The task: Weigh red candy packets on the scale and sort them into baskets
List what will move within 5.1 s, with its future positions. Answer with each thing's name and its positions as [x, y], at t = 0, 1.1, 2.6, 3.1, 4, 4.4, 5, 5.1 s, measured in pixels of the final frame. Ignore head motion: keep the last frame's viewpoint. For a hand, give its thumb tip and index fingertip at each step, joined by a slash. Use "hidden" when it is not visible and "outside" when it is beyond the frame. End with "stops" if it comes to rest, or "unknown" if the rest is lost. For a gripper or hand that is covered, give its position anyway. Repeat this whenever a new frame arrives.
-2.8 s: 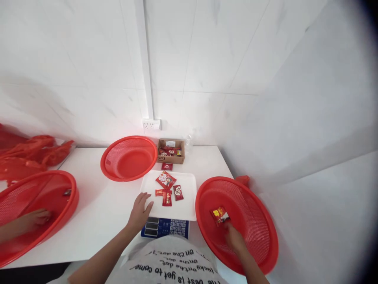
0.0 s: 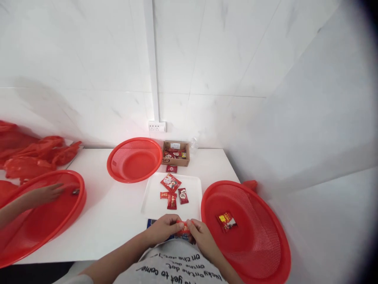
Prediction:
orange-red candy packet: [183, 229] [185, 226] [179, 229] [181, 227] [169, 217] [161, 208] hidden hidden
left hand: [185, 222]/[179, 229] [143, 184]/[140, 176] [183, 221]/[173, 229] [181, 221]/[176, 225] [170, 215]/[167, 218] [162, 207]/[163, 207] [169, 198]/[171, 189] [173, 201]/[176, 190]
right hand: [186, 218]/[190, 233] [188, 217]/[191, 233] [181, 222]/[187, 235] [180, 222]/[180, 228] [181, 208]/[178, 195] [182, 212]/[180, 200] [196, 235]/[195, 220] [199, 241]/[198, 225]

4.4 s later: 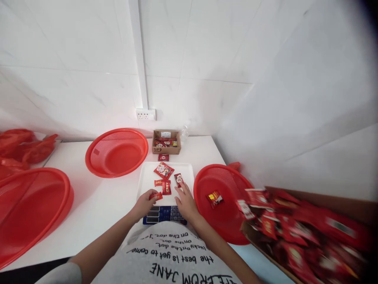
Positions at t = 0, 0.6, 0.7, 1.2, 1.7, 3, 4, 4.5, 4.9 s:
orange-red candy packet: [158, 196] hidden hidden hidden hidden hidden [118, 166] stops
bunch of red and white candy packets: [168, 177] [168, 177] [168, 177] [168, 177] [168, 177] [168, 177] [170, 176] [179, 182] [180, 185]
left hand: [159, 195]/[159, 196] [164, 187]/[165, 177] [168, 189]/[170, 179] [170, 187]/[173, 178] [159, 190]/[163, 183] [144, 161]/[140, 152] [168, 179]/[165, 171] [179, 182]/[178, 170] [179, 186]/[178, 173]
right hand: [177, 197]/[175, 187] [192, 215]/[190, 203] [194, 220]/[193, 207] [206, 228]/[205, 215] [201, 215]/[198, 204] [197, 208]/[197, 197] stops

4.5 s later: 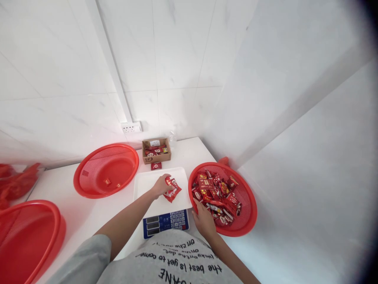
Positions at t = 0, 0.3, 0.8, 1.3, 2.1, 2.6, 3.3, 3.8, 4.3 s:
bunch of red and white candy packets: [172, 189] [175, 191] [147, 190] [115, 180] stops
handful of red and yellow candy packets: hidden hidden hidden hidden [216, 202] [230, 195] [173, 182] [169, 182] [168, 180]
left hand: [173, 188]/[170, 177] [174, 192]/[171, 180] [150, 185]/[145, 179] [120, 176]/[101, 172] [161, 203]/[163, 193] [163, 208]/[166, 200] [157, 209]/[159, 197] [165, 207]/[164, 192] [182, 189]/[178, 177]
right hand: [195, 211]/[194, 199] [195, 212]/[194, 199] [195, 212]/[194, 199] [194, 205]/[195, 196] [210, 201]/[208, 195] [229, 189]/[232, 187] [178, 175]/[179, 172] [197, 198]/[196, 191] [198, 208]/[197, 201]

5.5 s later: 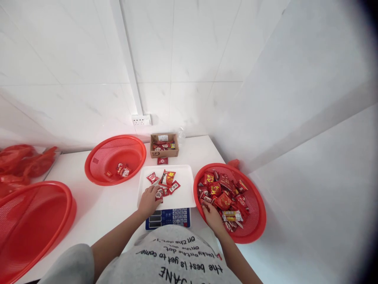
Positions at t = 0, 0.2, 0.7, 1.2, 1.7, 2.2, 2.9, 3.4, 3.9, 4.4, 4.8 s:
dark red candy packet with white logo: [159, 195] [159, 195] [175, 207] [181, 215] [180, 215] [181, 212] [210, 198] [229, 195] [232, 195] hidden hidden
left hand: [160, 199]/[161, 188] [159, 199]/[160, 190] [180, 208]/[176, 204] [185, 211]/[178, 213] [184, 211]/[181, 219] [185, 210]/[181, 220] [181, 212]/[175, 216] [181, 213]/[176, 216] [181, 215]/[176, 217] [168, 195]/[168, 187] [169, 196]/[166, 182]
right hand: [203, 205]/[201, 202] [204, 205]/[202, 201] [183, 213]/[181, 216] unknown

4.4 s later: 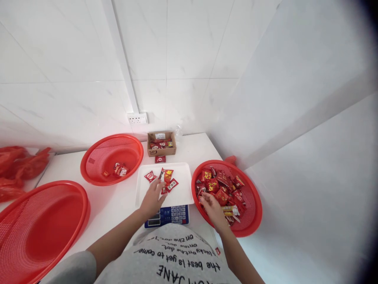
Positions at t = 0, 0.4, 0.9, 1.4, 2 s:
orange-red candy packet: [106, 174] [106, 174] [106, 174] [106, 174] [82, 173]
bunch of red and white candy packets: [120, 170] [120, 170] [120, 170] [120, 170] [97, 172]
round red plastic basket: [112, 159] [112, 159] [112, 159] [110, 159] [90, 161]
left hand: [166, 194]/[166, 185] [167, 195]/[164, 180] [176, 191]/[177, 180] [134, 181]/[136, 173] [109, 183]/[110, 178]
right hand: [202, 198]/[203, 193] [196, 207]/[197, 197] stops

